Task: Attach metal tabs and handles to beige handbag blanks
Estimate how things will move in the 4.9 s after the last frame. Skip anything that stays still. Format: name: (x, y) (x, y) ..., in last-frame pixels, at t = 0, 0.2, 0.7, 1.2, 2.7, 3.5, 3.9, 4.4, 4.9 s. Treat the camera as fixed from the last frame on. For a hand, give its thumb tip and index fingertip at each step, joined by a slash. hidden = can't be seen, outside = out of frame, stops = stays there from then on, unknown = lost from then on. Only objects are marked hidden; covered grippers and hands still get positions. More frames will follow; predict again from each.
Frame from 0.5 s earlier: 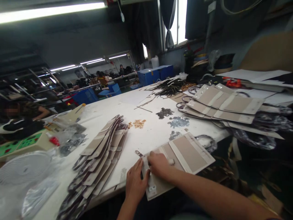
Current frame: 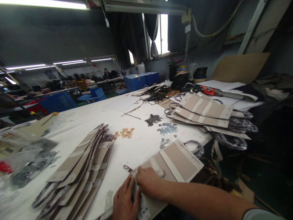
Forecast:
beige handbag blank with handles: (170, 171) (170, 170) (163, 176) hidden (170, 174) (170, 172) (169, 173) hidden hidden
hand tool with wrapped handle: (160, 174) (158, 171) hidden hidden hidden (136, 168) (130, 164) (123, 171) (127, 171)
small silver metal tab: hidden hidden hidden (164, 132) (134, 176) (136, 177) hidden hidden hidden
right hand: (138, 186)/(138, 179) (137, 183)/(136, 179) (166, 134)/(167, 135) (165, 134)/(164, 135) (139, 177)/(139, 177) (135, 147)/(136, 148) (121, 164)/(126, 171) (111, 175)/(122, 179) (118, 172)/(127, 178)

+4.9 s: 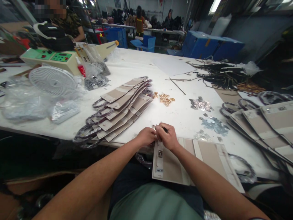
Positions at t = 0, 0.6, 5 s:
beige handbag blank with handles: hidden (195, 164) outside
beige and burgundy handbag blank: (124, 90) (124, 90) (124, 143)
hand tool with wrapped handle: (164, 131) (170, 130) (175, 166)
right hand: (156, 126)/(160, 136) (166, 123)/(167, 134) (178, 139)/(176, 141)

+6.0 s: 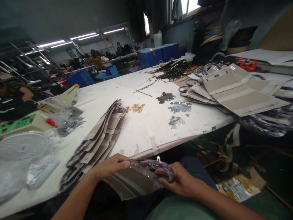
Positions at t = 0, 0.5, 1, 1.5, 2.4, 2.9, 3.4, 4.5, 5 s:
beige and burgundy handbag blank: (133, 178) (135, 176) (132, 177) (130, 179) (131, 178) (129, 177) (131, 175) (129, 176) (126, 174)
hand tool with wrapped handle: hidden hidden hidden hidden (168, 142) hidden hidden hidden (175, 151)
square metal backing plate: hidden hidden hidden hidden hidden (171, 125) (165, 135) (151, 156) (150, 155)
left hand: (133, 164)/(134, 169) (142, 150)/(143, 145) (143, 144)/(144, 142) (141, 144)/(140, 141) (143, 155)/(142, 146) (142, 155)/(141, 146) (144, 156)/(142, 146) (143, 156)/(141, 147) (141, 154)/(140, 145)
right hand: (159, 180)/(158, 180) (158, 163)/(161, 172) (162, 160)/(166, 165) (147, 147)/(146, 145) (150, 150)/(145, 146) (170, 128)/(170, 127) (164, 136)/(166, 137) (151, 156)/(151, 154) (152, 157)/(150, 154)

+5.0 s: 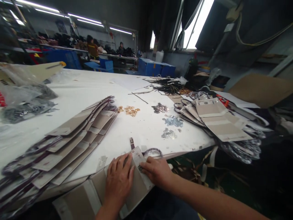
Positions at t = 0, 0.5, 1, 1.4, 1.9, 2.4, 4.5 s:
beige and burgundy handbag blank: (108, 193) (107, 184) (110, 185) (111, 194) (110, 199) (111, 200) (122, 200)
hand tool with wrapped handle: (169, 166) hidden hidden hidden hidden hidden (132, 146)
small silver metal tab: hidden hidden (166, 122) (159, 123) (133, 156) stops
left hand: (131, 166)/(132, 155) (130, 166)/(132, 154) (129, 166)/(131, 154) (131, 168)/(131, 156) (132, 170)/(131, 157) (132, 164)/(132, 157) (131, 156)/(127, 159)
right hand: (143, 171)/(141, 167) (168, 125)/(166, 123) (168, 124)/(166, 124) (159, 125)/(159, 126) (135, 156)/(132, 158) (135, 156)/(134, 155) (121, 141)/(129, 153)

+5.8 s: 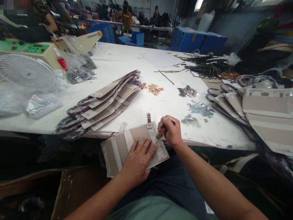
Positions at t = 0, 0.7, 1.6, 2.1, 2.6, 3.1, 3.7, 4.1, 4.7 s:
beige and burgundy handbag blank: (134, 150) (134, 149) (133, 152) (132, 152) (131, 153) (133, 153) outside (193, 208) (156, 173)
hand tool with wrapped handle: (163, 131) (161, 133) (158, 137) (150, 129) (157, 130) (191, 148) hidden hidden hidden
right hand: (162, 118)/(163, 128) (169, 114)/(169, 122) (162, 120)/(162, 129) (140, 126)/(146, 136) (148, 122)/(152, 134) (182, 138)/(180, 151) (227, 200)/(198, 153) outside/(257, 168) (169, 132)/(175, 139)

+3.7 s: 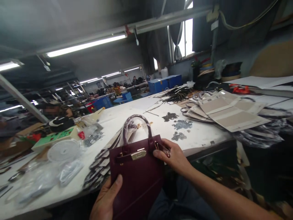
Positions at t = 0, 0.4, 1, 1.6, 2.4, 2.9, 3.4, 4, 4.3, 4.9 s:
beige and burgundy handbag blank: (136, 176) (149, 158) (155, 174) (155, 171) (157, 175) (151, 173) (153, 171) (160, 170) (161, 172) (161, 161)
left hand: (122, 174)/(119, 162) (135, 154)/(132, 139) (151, 157)/(154, 155) (154, 153)/(157, 155) (157, 161)/(159, 163) (156, 157)/(158, 157) (154, 158)/(156, 155) (161, 158)/(164, 160) (161, 152)/(164, 154) (153, 153)/(151, 153)
right hand: (154, 151)/(153, 145) (169, 126)/(174, 141) (156, 147)/(162, 150) (158, 152)/(162, 151) (158, 151)/(167, 155) (157, 152)/(164, 161) (163, 147)/(168, 159) (167, 154)/(174, 163) (168, 156)/(172, 160) (164, 147)/(169, 152)

